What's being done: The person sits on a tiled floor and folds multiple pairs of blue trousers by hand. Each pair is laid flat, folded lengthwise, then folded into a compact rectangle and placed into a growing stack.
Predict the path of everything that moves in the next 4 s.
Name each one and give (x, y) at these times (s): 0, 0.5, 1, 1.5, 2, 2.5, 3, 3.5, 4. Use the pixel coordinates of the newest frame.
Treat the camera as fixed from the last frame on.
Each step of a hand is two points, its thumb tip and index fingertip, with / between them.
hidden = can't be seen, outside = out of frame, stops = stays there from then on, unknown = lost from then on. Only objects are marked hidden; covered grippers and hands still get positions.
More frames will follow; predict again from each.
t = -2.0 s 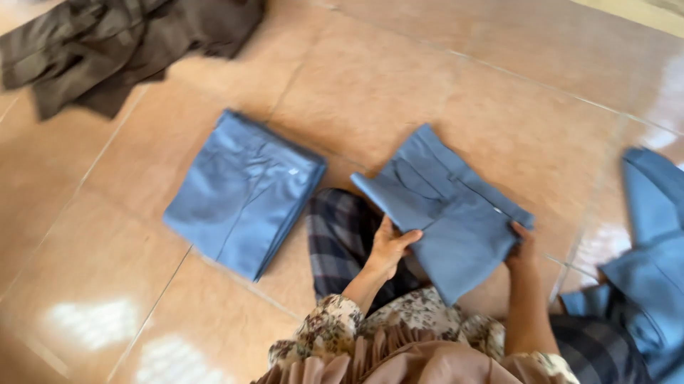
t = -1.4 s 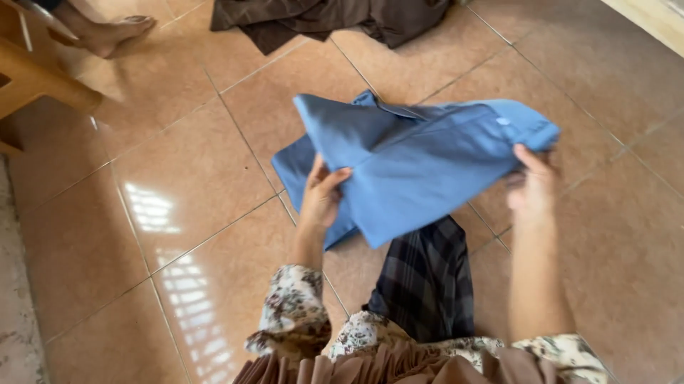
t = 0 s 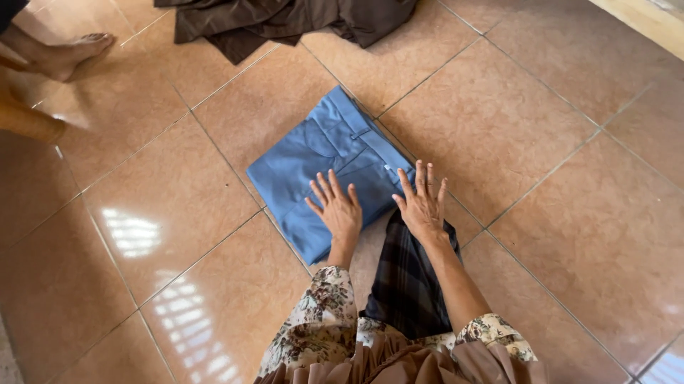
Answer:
left hand: (351, 187)/(330, 171) (428, 185)/(410, 165) (540, 232)/(536, 205) (651, 335)/(658, 308) outside outside outside outside outside
right hand: (394, 196)/(400, 170) (464, 205)/(481, 182) (554, 256)/(588, 243) (665, 368)/outside outside outside outside outside outside

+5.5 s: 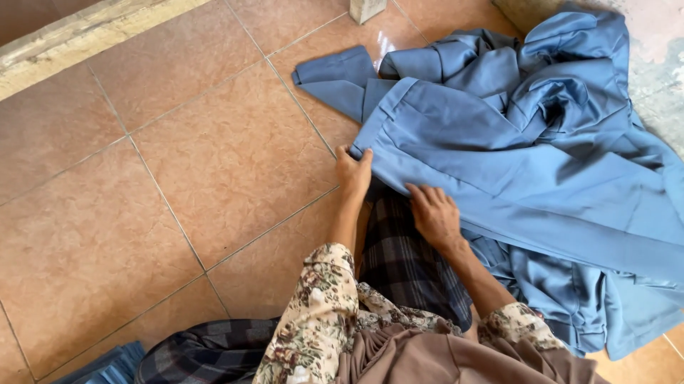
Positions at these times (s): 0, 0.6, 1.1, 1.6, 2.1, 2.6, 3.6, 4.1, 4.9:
blue trousers: (524, 181) (384, 148) (278, 187) (240, 211) (242, 215) (197, 264) (205, 262) (211, 256) (217, 259)
left hand: (369, 149)/(350, 147) (216, 208)/(204, 217) (109, 290)/(95, 300) (168, 281)/(209, 292) (165, 278)/(187, 274) (53, 369)/(75, 351) (249, 293)/(241, 271) (237, 296)/(228, 281) (242, 302)/(231, 291)
right hand: (412, 200)/(408, 186) (332, 199)/(324, 194) (253, 245)/(238, 240) (239, 263)/(230, 263) (291, 241)/(283, 236) (310, 252)/(300, 242) (318, 190)/(325, 184) (334, 185)/(339, 180) (329, 201)/(341, 187)

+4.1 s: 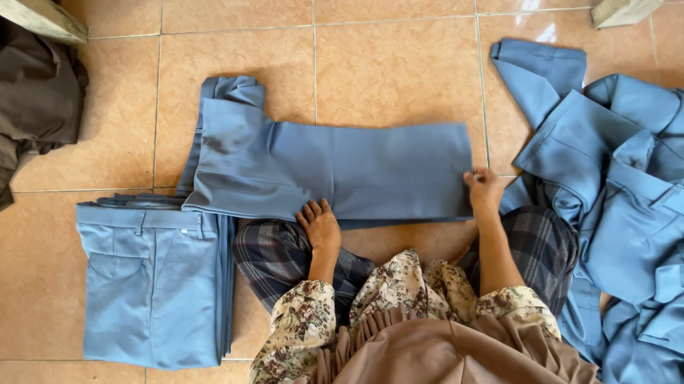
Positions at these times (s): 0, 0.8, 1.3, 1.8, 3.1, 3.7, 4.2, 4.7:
blue trousers: (326, 171) (329, 177) (326, 176) (326, 176) (347, 176) (370, 168) (345, 160) (338, 158)
left hand: (325, 217)/(322, 200) (328, 225)/(322, 210) (385, 187)/(379, 166) (354, 169)/(338, 151) (356, 194)/(351, 177) (474, 204)/(475, 185) (352, 183)/(339, 181) (378, 176)/(373, 156)
right hand: (467, 172)/(474, 171) (450, 184)/(468, 177) (425, 177)/(430, 158) (427, 171)/(438, 152) (484, 169)/(493, 153) (521, 149)/(544, 119) (380, 182)/(385, 167) (398, 171)/(400, 153)

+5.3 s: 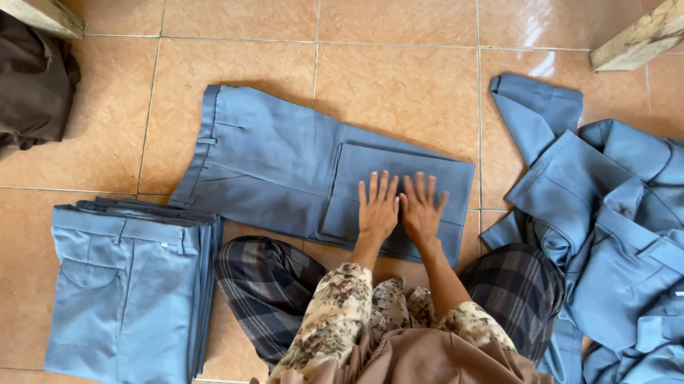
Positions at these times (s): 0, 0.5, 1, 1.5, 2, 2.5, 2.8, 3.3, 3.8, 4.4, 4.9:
blue trousers: (331, 176) (334, 180) (336, 182) (427, 204) (395, 194) (387, 198) (387, 198) (387, 198) (387, 198) (387, 199) (327, 214)
left hand: (394, 197)/(390, 177) (352, 198)/(345, 176) (348, 224)/(342, 204) (458, 253)/(460, 237) (338, 203)/(330, 202) (349, 213)/(344, 195) (361, 212)/(355, 191) (350, 206)/(344, 186) (348, 203)/(340, 183) (341, 223)/(312, 213) (317, 228)/(293, 210)
right hand: (406, 194)/(415, 176) (463, 192)/(477, 177) (463, 218)/(478, 204) (475, 200)/(498, 164) (372, 218)/(377, 199) (396, 217)/(401, 201) (405, 217)/(412, 198) (382, 198)/(385, 178) (409, 216)/(423, 191) (386, 271)/(402, 224) (379, 272)/(369, 239)

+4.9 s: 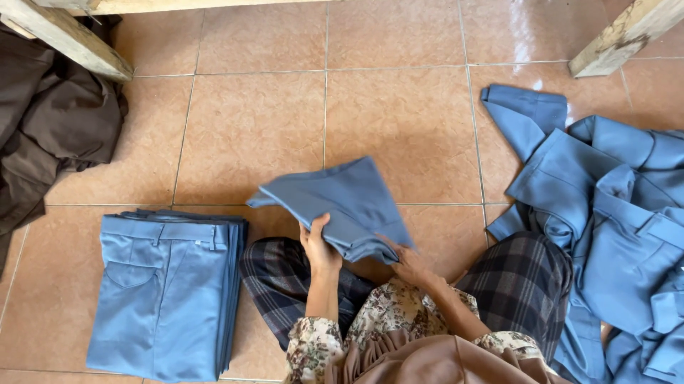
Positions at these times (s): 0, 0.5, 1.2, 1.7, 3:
blue trousers: (340, 208) (377, 192) (373, 202) (250, 193) (138, 309)
left hand: (332, 212)/(310, 203) (394, 230)/(399, 255) (361, 233)/(344, 224) (196, 246)/(187, 233) (147, 361)/(115, 368)
right hand: (391, 265)/(380, 233) (403, 231)/(396, 234) (439, 184)/(437, 192) (304, 132)/(307, 121) (194, 271)/(175, 252)

